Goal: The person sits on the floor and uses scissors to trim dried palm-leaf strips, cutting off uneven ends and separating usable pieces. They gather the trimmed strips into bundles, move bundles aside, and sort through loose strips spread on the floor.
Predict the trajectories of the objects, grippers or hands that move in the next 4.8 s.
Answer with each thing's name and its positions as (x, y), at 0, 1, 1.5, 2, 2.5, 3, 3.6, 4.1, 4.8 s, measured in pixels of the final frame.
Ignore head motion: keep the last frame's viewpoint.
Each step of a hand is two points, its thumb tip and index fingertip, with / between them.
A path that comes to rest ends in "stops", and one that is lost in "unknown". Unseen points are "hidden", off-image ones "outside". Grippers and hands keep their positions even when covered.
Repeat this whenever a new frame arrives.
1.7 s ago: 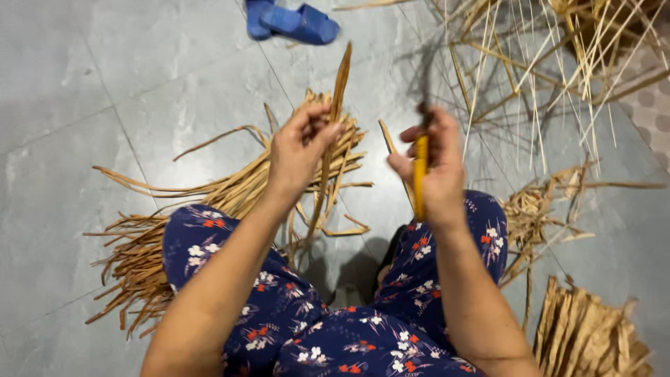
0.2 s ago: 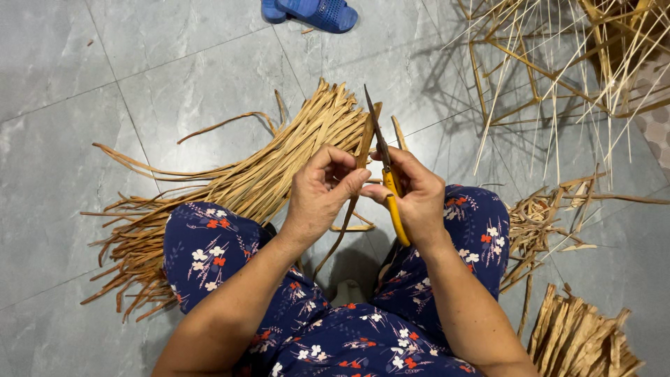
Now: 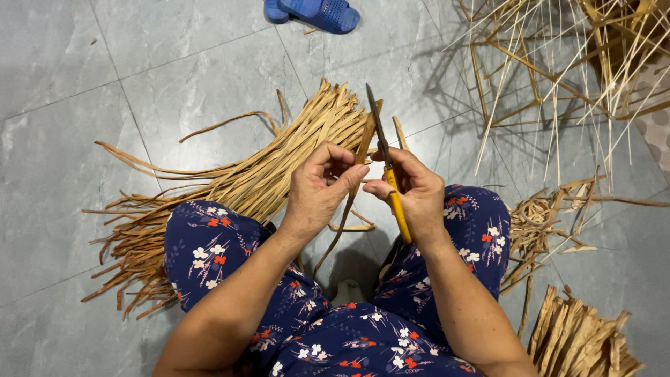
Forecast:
yellow-handled scissors: (389, 173) (394, 154) (434, 148) (342, 245) (383, 210) (393, 137) (375, 149) (367, 136) (463, 158)
dried palm-leaf strip: (356, 183) (333, 167) (445, 163) (290, 162) (254, 180) (268, 201) (279, 208) hidden hidden
left hand: (363, 169)/(353, 164) (337, 150)/(329, 145) (328, 141)/(337, 166) (244, 65)/(257, 56) (244, 69)/(269, 75) (297, 130)/(314, 135) (282, 117)/(305, 119) (399, 224)/(414, 214) (335, 127)/(343, 124)
right hand: (365, 184)/(377, 156) (375, 164)/(378, 146) (395, 160)/(414, 134) (338, 265)/(325, 246) (367, 220)/(362, 187) (374, 161)/(375, 124) (362, 153)/(359, 143) (379, 155)/(354, 136) (460, 173)/(452, 152)

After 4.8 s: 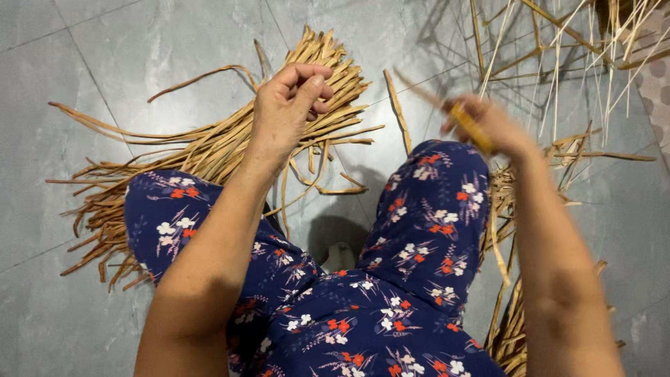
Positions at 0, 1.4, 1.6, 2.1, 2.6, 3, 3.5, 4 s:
yellow-handled scissors: (456, 113) (450, 120) (387, 83) (349, 134) (335, 161) (381, 105) (395, 85) (358, 139)
dried palm-leaf strip: hidden (371, 100) (354, 53) (317, 46) (285, 98) (312, 135) (348, 170) (329, 149)
left hand: (320, 77)/(328, 73) (365, 122)/(363, 101) (352, 164)/(353, 145) (295, 107)/(296, 73) (259, 46)/(270, 34) (321, 95)/(313, 94) (355, 135)/(354, 132) (326, 108)/(320, 108)
right hand: (453, 129)/(445, 107) (428, 123)/(441, 97) (366, 96)/(377, 72) (337, 148)/(338, 117) (326, 177)/(325, 144) (355, 126)/(369, 88) (366, 101)/(378, 72) (335, 166)/(346, 111)

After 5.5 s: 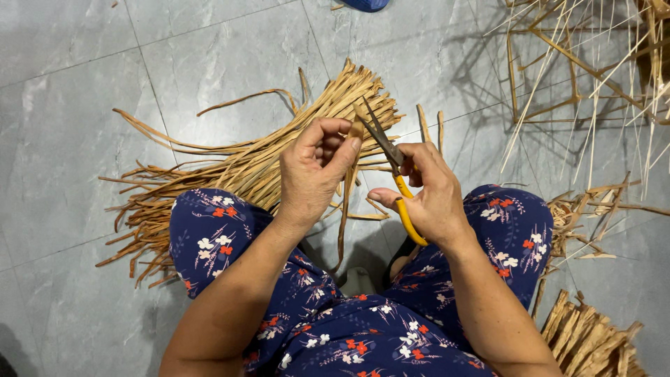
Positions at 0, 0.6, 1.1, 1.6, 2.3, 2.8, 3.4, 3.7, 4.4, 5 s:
yellow-handled scissors: (398, 176) (393, 177) (395, 173) (379, 163) (378, 211) (388, 228) (425, 143) (429, 129) (393, 149) (458, 162)
dried palm-leaf strip: (349, 183) (351, 188) (351, 189) (357, 167) (319, 123) (294, 168) (292, 209) (294, 206) (410, 168) (468, 148)
left hand: (356, 142)/(353, 131) (362, 145)/(358, 132) (363, 148)/(361, 136) (356, 138)/(356, 130) (317, 94)/(329, 82) (298, 66)/(308, 53) (342, 126)/(349, 113) (328, 112)/(336, 103) (309, 88)/(317, 72) (330, 116)/(334, 107)
right hand: (368, 197)/(394, 156) (367, 194)/(387, 165) (372, 188)/(382, 168) (359, 184)/(368, 151) (363, 225)/(358, 203) (369, 235)/(363, 206) (404, 158)/(410, 139) (405, 138)/(409, 128) (380, 170)/(381, 146) (462, 164)/(448, 151)

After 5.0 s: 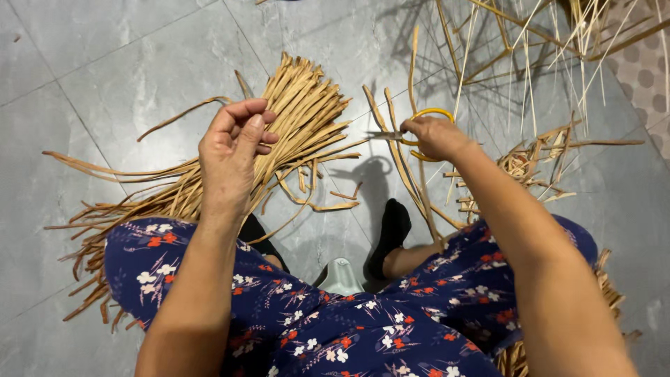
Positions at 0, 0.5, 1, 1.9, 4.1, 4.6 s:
yellow-handled scissors: (410, 136) (415, 160) (399, 79) (276, 53) (233, 60) (234, 64)
dried palm-leaf strip: (415, 120) (422, 171) (409, 167) (409, 167) hidden hidden
left hand: (259, 116)/(262, 105) (278, 116)/(282, 107) (300, 89)/(303, 77) (277, 51)/(290, 58) (231, 53)/(223, 54) (232, 58)/(226, 59)
right hand: (415, 137)/(399, 127) (407, 166)/(400, 152) (373, 89)/(389, 64) (292, 77)/(278, 35) unknown

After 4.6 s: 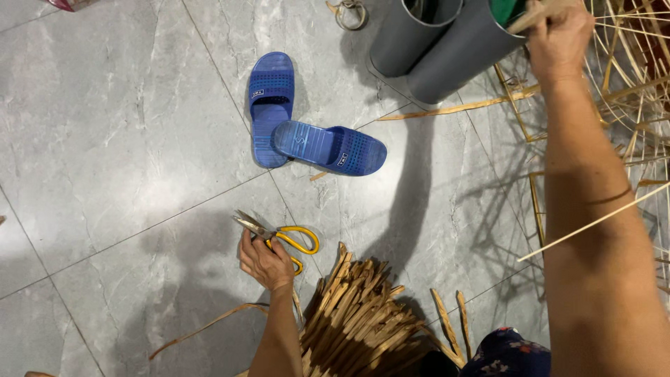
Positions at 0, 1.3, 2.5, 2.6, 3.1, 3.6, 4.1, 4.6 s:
yellow-handled scissors: (275, 237) (279, 235) outside hidden hidden hidden hidden hidden
left hand: (273, 231)/(265, 229) (275, 222)/(262, 220) outside outside unknown
right hand: outside/(533, 2) outside/(399, 376) outside unknown

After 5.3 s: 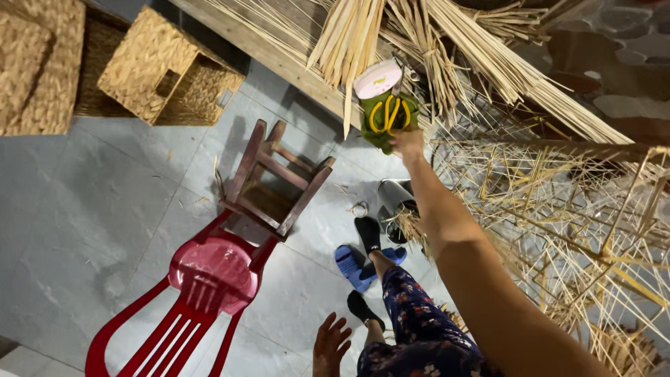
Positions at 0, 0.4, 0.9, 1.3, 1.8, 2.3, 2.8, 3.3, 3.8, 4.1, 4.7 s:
dark metal scissors: hidden hidden hidden hidden (421, 84) (444, 55) (402, 235) outside outside outside outside
left hand: (338, 321)/(334, 304) (335, 312)/(332, 302) (335, 303)/(330, 293) (333, 301)/(331, 291) (335, 302)/(331, 291) (327, 292)/(324, 279) (292, 298)/(287, 267) outside/(344, 372) outside outside outside
right hand: (395, 115)/(392, 106) (421, 72)/(417, 54) (426, 72)/(425, 64) (423, 74)/(432, 62) (423, 88)/(442, 69) (450, 43)/(454, 38) (449, 244)/(443, 232) outside outside outside outside

